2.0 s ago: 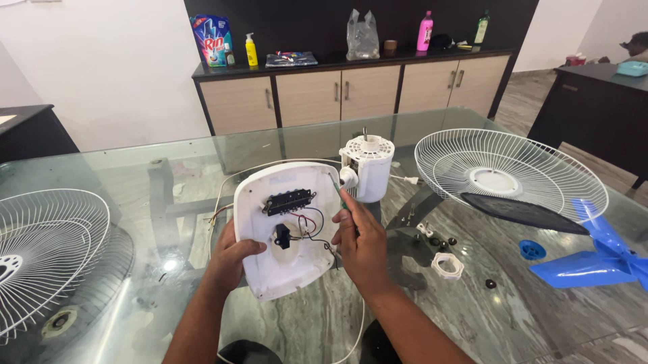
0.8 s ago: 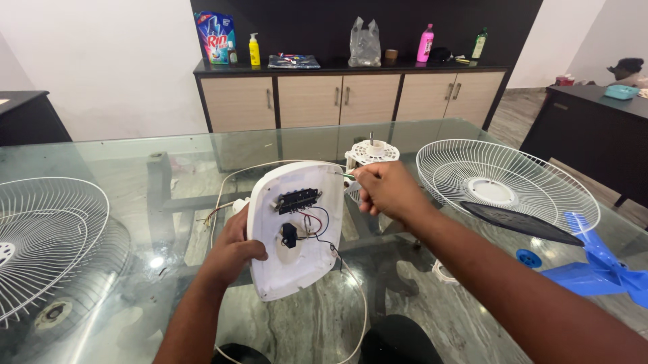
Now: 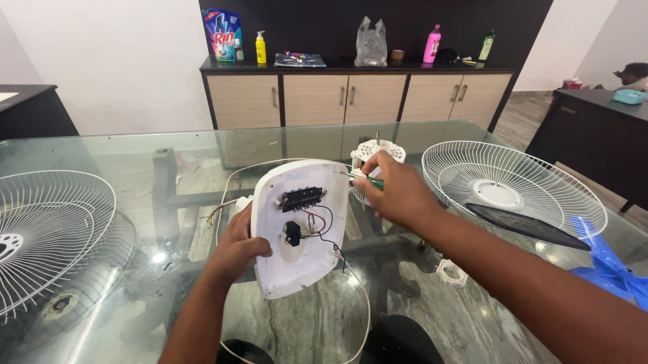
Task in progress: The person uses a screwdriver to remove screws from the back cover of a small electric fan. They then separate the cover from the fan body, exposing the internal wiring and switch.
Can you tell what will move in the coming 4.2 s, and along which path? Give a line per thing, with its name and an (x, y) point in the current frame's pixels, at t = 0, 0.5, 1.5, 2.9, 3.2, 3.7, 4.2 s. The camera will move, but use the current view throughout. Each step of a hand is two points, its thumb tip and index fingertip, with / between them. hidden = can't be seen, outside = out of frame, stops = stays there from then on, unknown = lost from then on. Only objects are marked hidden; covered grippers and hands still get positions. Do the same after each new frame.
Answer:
green-handled screwdriver: (369, 181) (353, 177) (362, 202) (360, 218) (356, 226) (360, 226) (361, 221)
left hand: (265, 252)/(280, 213) (262, 254)/(280, 212) (261, 246)/(273, 213) (275, 232)/(279, 212) (277, 219)/(279, 220) (279, 221)/(278, 215) (270, 215)/(276, 210)
right hand: (364, 181)/(368, 180) (359, 187)/(367, 186) (365, 209)/(360, 213) (348, 220)/(349, 208) (345, 227)/(345, 215) (348, 223)/(347, 214) (356, 221)/(354, 210)

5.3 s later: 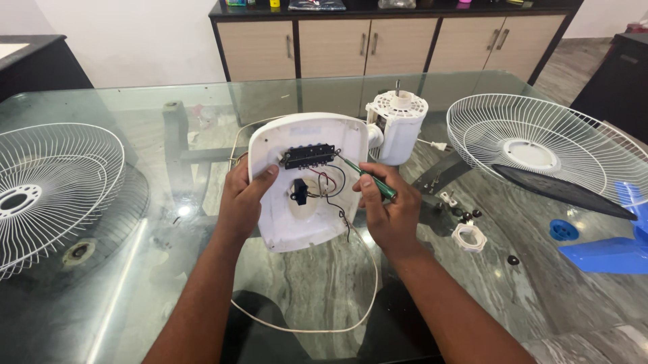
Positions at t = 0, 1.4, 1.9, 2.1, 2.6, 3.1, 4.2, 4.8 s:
left hand: (274, 170)/(281, 161) (273, 176)/(283, 156) (271, 178)/(292, 161) (271, 181)/(294, 162) (278, 189)/(306, 172) (276, 190)/(305, 174) (276, 180)/(294, 158) (274, 185)/(298, 160)
right hand: (365, 177)/(362, 167) (370, 173)/(366, 162) (362, 184)/(359, 159) (359, 194)/(351, 167) (370, 202)/(353, 174) stops

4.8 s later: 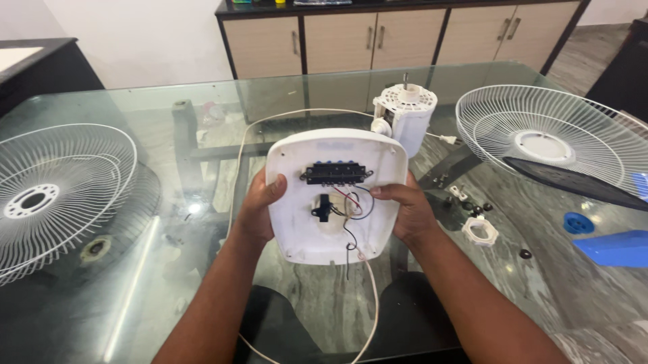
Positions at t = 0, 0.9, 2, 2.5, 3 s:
left hand: (282, 181)/(307, 156) (282, 180)/(310, 154) (280, 177)/(298, 143) (278, 176)/(307, 147) (280, 178)/(299, 146)
right hand: (377, 195)/(372, 156) (383, 199)/(365, 166) (384, 200)/(367, 163) (385, 204)/(365, 167) (385, 201)/(371, 153)

